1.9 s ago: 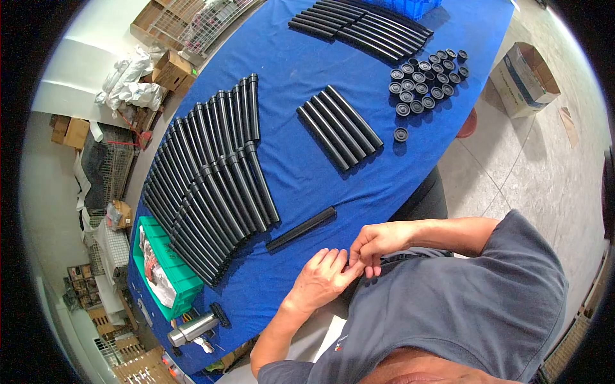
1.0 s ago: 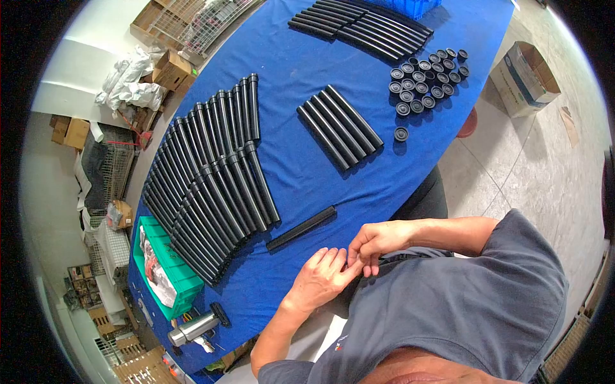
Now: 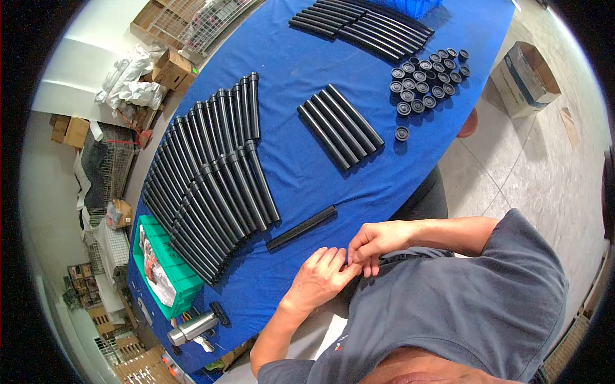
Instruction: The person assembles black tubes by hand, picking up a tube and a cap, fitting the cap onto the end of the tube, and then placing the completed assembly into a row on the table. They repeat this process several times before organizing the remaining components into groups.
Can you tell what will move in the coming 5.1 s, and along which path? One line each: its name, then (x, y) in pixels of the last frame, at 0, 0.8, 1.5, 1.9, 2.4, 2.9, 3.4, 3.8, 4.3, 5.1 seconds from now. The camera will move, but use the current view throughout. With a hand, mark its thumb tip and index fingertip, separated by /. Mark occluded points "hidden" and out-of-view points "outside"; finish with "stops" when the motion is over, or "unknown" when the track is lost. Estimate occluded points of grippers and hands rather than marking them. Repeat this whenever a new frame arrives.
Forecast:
left hand: (349, 269)/(353, 263) (348, 269)/(353, 263) (351, 271)/(354, 266) (349, 272)/(353, 267) (347, 272)/(351, 268) (345, 269)/(350, 259) (345, 268)/(349, 261) (348, 274)/(353, 263) (350, 281)/(354, 261) (349, 271)/(352, 263)

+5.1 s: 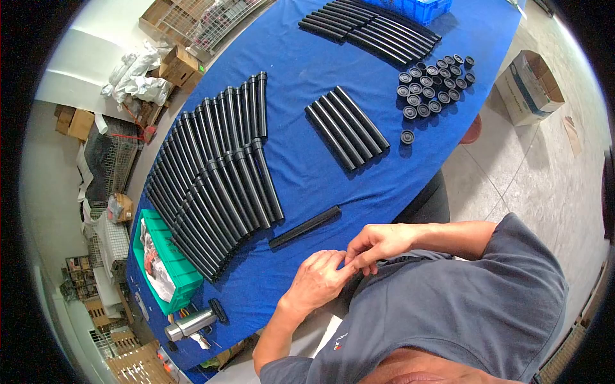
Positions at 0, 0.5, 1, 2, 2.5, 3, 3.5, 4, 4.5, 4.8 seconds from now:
black tube: (306, 228) (306, 228) (306, 228) (303, 227) (308, 229) (340, 264) (339, 265) (307, 257) (325, 251) (337, 264)
left hand: (352, 271)/(355, 263) (347, 268)/(352, 260) (350, 271)/(351, 266) (303, 234)/(299, 230) (312, 233)/(309, 217) (341, 279)/(333, 260) (334, 281)/(335, 271) (282, 264)/(288, 255) (331, 258)/(318, 245) (340, 277)/(331, 264)
right hand: (355, 267)/(353, 271) (358, 265)/(353, 269) (360, 265)/(357, 270) (353, 220)/(367, 224) (358, 219)/(345, 197) (348, 271)/(337, 260) (346, 270)/(338, 259) (341, 269)/(325, 248) (346, 254)/(335, 240) (348, 267)/(331, 255)

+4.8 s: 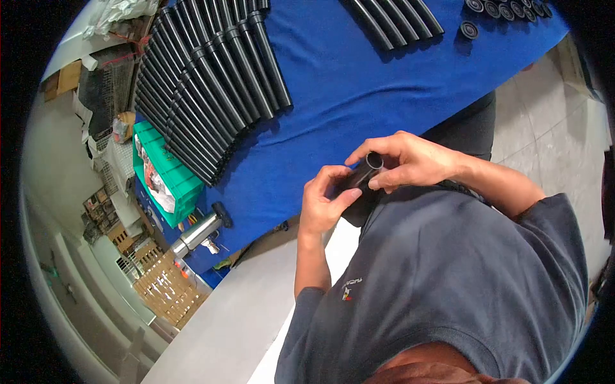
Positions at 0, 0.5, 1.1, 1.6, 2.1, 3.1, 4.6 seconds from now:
black tube: (357, 178) (358, 186) (324, 144) (302, 163) (301, 165) (298, 168) (319, 158)
round black cap: (468, 30) (468, 30) (468, 30) (468, 30) (455, 46) (368, 144) (385, 129)
left hand: (359, 191)/(349, 173) (352, 203)/(357, 185) (358, 177)/(353, 167) (318, 162)/(313, 143) (316, 166)/(302, 146) (314, 163)/(303, 149) (308, 162)/(303, 152)
right hand: (373, 186)/(352, 166) (371, 193)/(357, 175) (376, 114)/(368, 129) (467, 49)/(459, 15) (454, 57)/(461, 36) (370, 161)/(357, 133) (375, 148)/(366, 124)

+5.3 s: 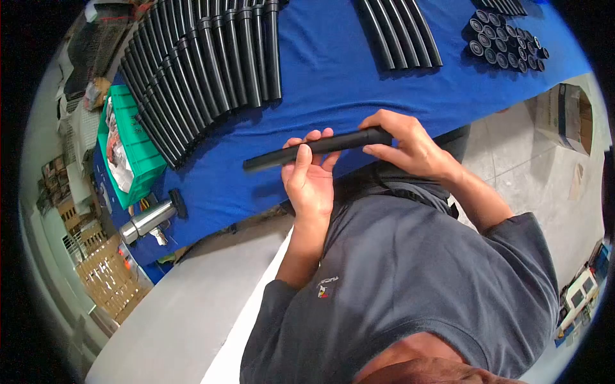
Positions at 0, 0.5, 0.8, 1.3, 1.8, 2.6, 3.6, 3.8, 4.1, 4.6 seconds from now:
black tube: (315, 148) (316, 147) (313, 147) (317, 136) (317, 128) (315, 130) (312, 134) stops
round black cap: (380, 135) (385, 135) (383, 132) (378, 125) (371, 123) (376, 125) stops
left hand: (302, 149)/(299, 139) (304, 149)/(299, 137) (306, 152)/(296, 138) (307, 140)/(301, 125) (310, 137)/(305, 121) (313, 137)/(308, 121) (311, 138)/(309, 124) (312, 138)/(308, 125) (307, 135)/(307, 122) (311, 139)/(309, 124)
right hand: (369, 152)/(366, 126) (367, 153)/(367, 137) (364, 153)/(359, 121) (360, 139)/(359, 126) (354, 141)/(351, 112) (358, 139)/(357, 118) (358, 140)/(355, 127) (357, 140)/(355, 128) (356, 141)/(352, 122) (361, 147)/(358, 131)

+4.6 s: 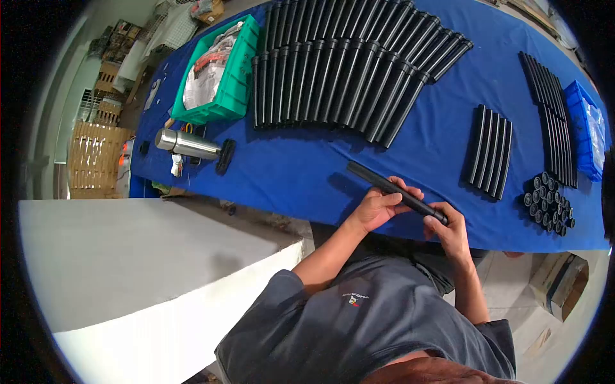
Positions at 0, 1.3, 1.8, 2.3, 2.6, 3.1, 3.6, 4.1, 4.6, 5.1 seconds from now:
black tube: (397, 192) (400, 191) (403, 194) (405, 196) (404, 195) (405, 199) (381, 148) (438, 50) (432, 39) (429, 40)
round black cap: (440, 217) (439, 221) (444, 223) (447, 224) (447, 221) (453, 217) (415, 131) (461, 38) (452, 25) (450, 26)
left hand: (398, 195)/(403, 183) (399, 191)/(405, 183) (399, 192)/(406, 183) (397, 191)/(407, 184) (397, 192)/(405, 183) (372, 174)/(373, 163) (375, 171)/(375, 149) (441, 62)/(446, 43) (440, 43)/(444, 29) (438, 44)/(442, 31)
right hand: (425, 223)/(426, 211) (428, 221)/(436, 205) (429, 223)/(434, 208) (434, 223)/(436, 210) (434, 222)/(435, 209) (440, 218)/(439, 206) (437, 210)/(432, 191) (400, 185)/(404, 181) (402, 180)/(406, 178) (402, 179)/(407, 178)

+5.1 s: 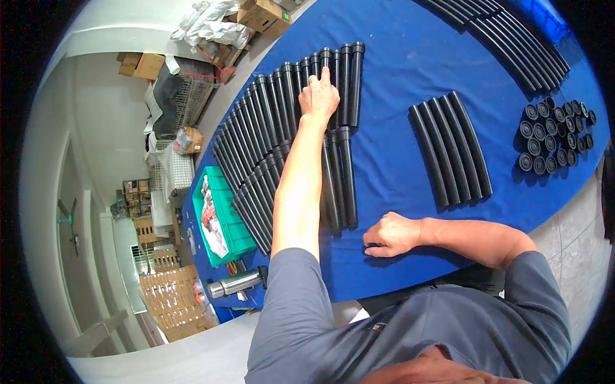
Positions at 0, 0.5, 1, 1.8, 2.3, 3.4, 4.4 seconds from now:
black tube: (431, 155) (431, 155) (432, 157) (406, 166) (407, 162) (382, 272) (388, 274)
round black cap: (526, 162) (526, 162) (526, 162) (526, 162) (522, 163) (506, 219) (506, 219)
left hand: (331, 86)/(323, 69) (335, 84)/(319, 70) (435, 168)/(436, 159) (418, 170)/(416, 160) (415, 172)/(413, 161) (386, 276)/(377, 262) (384, 282)/(387, 267)
right hand: (370, 254)/(378, 245) (371, 253)/(377, 245) (373, 256)/(378, 246) (440, 236)/(441, 236) (523, 178)/(524, 157) (403, 287)/(391, 266) (404, 288)/(399, 271)

